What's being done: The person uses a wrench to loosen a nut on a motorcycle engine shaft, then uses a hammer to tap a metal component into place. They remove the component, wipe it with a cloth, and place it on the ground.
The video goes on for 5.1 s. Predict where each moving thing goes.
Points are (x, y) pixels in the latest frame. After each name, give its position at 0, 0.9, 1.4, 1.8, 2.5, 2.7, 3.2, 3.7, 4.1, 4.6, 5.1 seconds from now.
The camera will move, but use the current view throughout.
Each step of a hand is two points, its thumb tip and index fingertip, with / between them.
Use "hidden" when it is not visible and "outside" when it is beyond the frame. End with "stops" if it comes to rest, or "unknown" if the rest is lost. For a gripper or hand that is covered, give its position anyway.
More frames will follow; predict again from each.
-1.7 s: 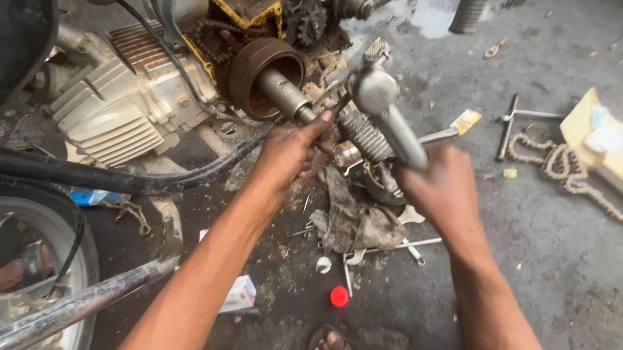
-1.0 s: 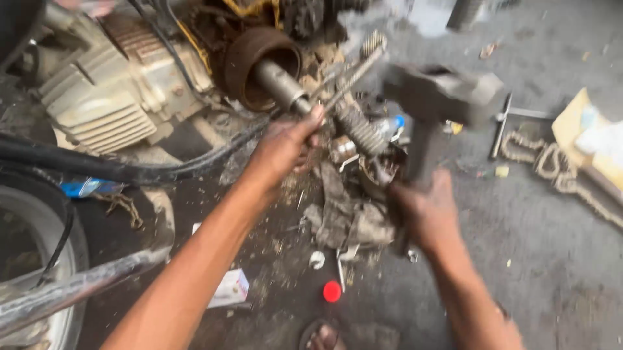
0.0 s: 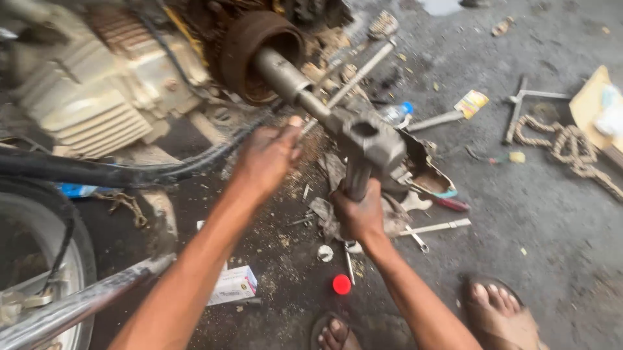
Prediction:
steel hammer: (364, 163) (396, 122) (388, 139) (413, 165) (422, 203) (378, 177) (510, 124) (533, 112) (422, 141) (397, 160) (496, 205)
T-handle socket puller tool: (303, 95) (301, 109) (302, 107) (297, 104) (299, 106) (301, 108) (298, 110) (306, 96) (290, 99) (271, 104) (299, 99)
left hand: (297, 121)/(294, 165) (308, 133)/(280, 170) (297, 134)/(275, 165) (273, 130)/(268, 164) (275, 134)/(274, 172) (270, 132)/(268, 174) (209, 97)/(244, 138) (225, 54)/(249, 111) outside/(294, 69) (385, 6)/(348, 31) (311, 120)/(295, 130)
right hand: (344, 200)/(350, 202) (407, 166)/(413, 175) (394, 183)/(405, 195) (363, 202)/(369, 211) (356, 200)/(349, 207) (340, 213)/(343, 223) (411, 169)/(413, 188) (425, 166)/(419, 175) (385, 202)/(390, 207) (360, 215)/(360, 220) (464, 221)/(464, 235)

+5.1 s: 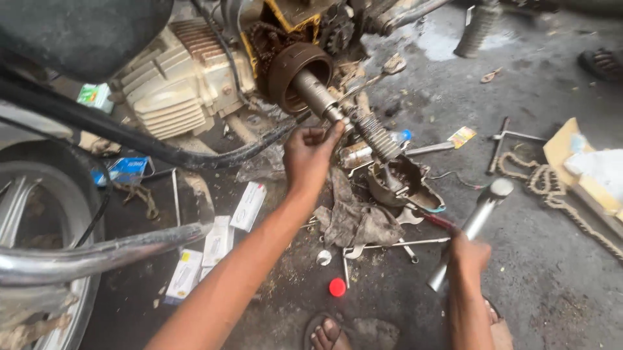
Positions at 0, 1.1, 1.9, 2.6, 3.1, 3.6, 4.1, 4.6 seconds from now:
steel hammer: (480, 216) (419, 247) stops
T-handle socket puller tool: (331, 110) (307, 123) (309, 125) (317, 129) (318, 124) (317, 127) (314, 130) (310, 121)
left hand: (340, 126)/(324, 135) (318, 154)/(325, 142) (331, 157)/(333, 148) (326, 150)/(312, 173) (323, 142)/(308, 163) (294, 132)/(304, 146) (252, 113)/(261, 146) (255, 79)/(278, 116)
right hand: (452, 226)/(452, 239) (329, 129)/(317, 115) (325, 110)/(321, 81) (351, 105)/(347, 98) (347, 107)/(344, 111) (336, 102)/(333, 101) (339, 122)/(330, 126) (338, 133)/(326, 129)

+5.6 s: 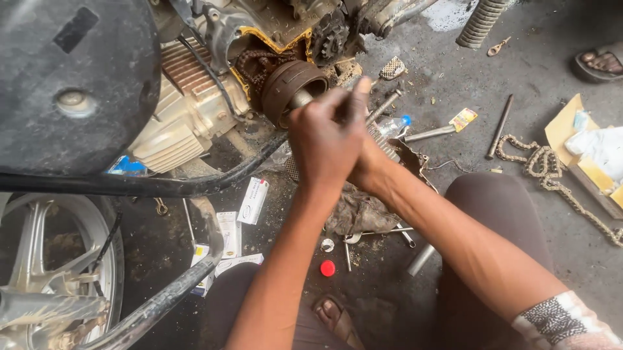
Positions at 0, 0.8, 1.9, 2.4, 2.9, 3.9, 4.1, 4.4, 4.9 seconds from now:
T-handle socket puller tool: (310, 105) (467, 137) (546, 172) (423, 130) (391, 139) (363, 212) (368, 240) (382, 273) (369, 206)
left hand: (363, 84)/(354, 118) (514, 175)/(499, 101) (523, 239)/(544, 160) (377, 124)/(389, 99) (391, 102)/(386, 102) (315, 184)/(303, 193) (298, 221)/(287, 234) (296, 272)/(298, 286) (294, 193)/(292, 204)
right hand: (335, 111)/(320, 123) (485, 92)/(435, 109) (593, 64)/(505, 132) (433, 158)/(422, 121) unknown

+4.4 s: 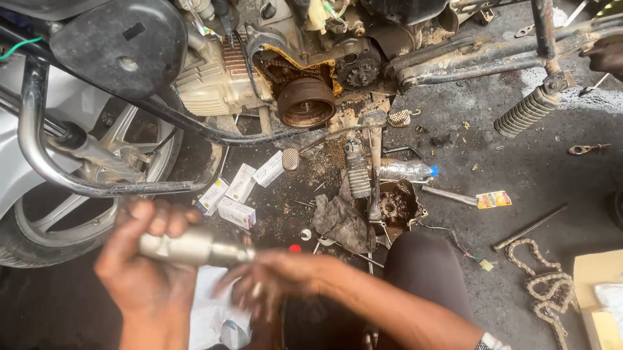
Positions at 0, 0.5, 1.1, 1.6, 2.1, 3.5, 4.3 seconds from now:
T-handle socket puller tool: (209, 250) (260, 211) (277, 217) (255, 211) (241, 218) (214, 208) (214, 208)
dirty grey-brown rag: (341, 220) (341, 220) (341, 220) (341, 220) (341, 220) (319, 222) (295, 155)
left hand: (136, 208)/(135, 216) (224, 173)/(219, 179) (291, 170)/(289, 174) (261, 164)/(259, 171) (263, 172)/(264, 174) (221, 164)/(233, 163) (221, 164)/(232, 165)
right hand: (252, 235)/(234, 280) (289, 277)/(261, 257) (317, 283)/(297, 252) (328, 207)/(314, 220) (298, 220)/(307, 211) (304, 242)/(314, 217) (291, 146)/(296, 132)

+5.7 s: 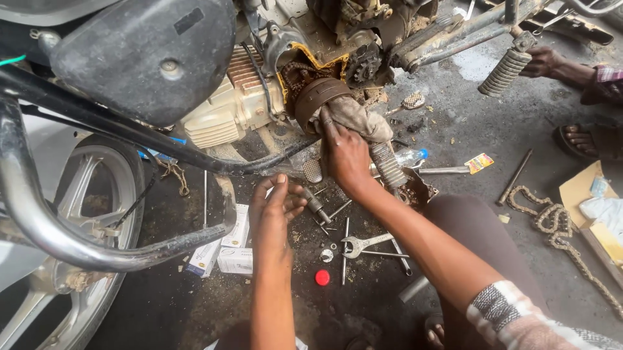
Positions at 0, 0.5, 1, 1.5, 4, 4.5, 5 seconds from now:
dirty grey-brown rag: (354, 119) (343, 187) (351, 114) (343, 167) (167, 261) (172, 243) (192, 244)
left hand: (284, 178)/(288, 179) (293, 176)/(297, 176) (293, 176)/(296, 177) (288, 180)/(290, 180) (98, 258)/(146, 230) (132, 230)/(133, 223) (137, 238)/(136, 216)
right hand: (330, 140)/(326, 106) (345, 169)/(334, 169) (334, 142)/(329, 104) (348, 146)/(331, 124) unknown

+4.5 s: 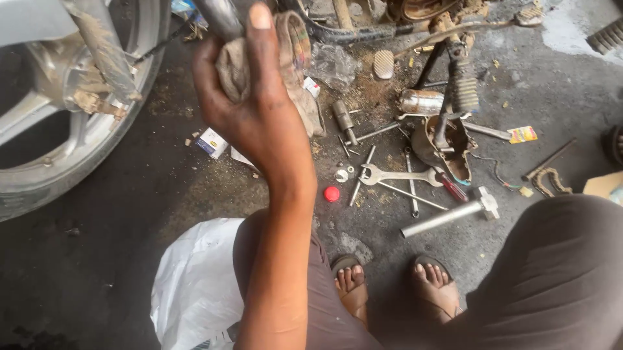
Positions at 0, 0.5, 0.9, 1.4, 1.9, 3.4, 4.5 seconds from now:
dirty grey-brown rag: (277, 73) (293, 88) (295, 88) (291, 101) (292, 99) (292, 102) (312, 101)
left hand: (261, 21)/(243, 29) (258, 39)/(246, 22) (259, 40)/(247, 28) (242, 36)/(233, 33) (241, 35)/(237, 32) (244, 34)/(240, 36) (272, 39)/(260, 28)

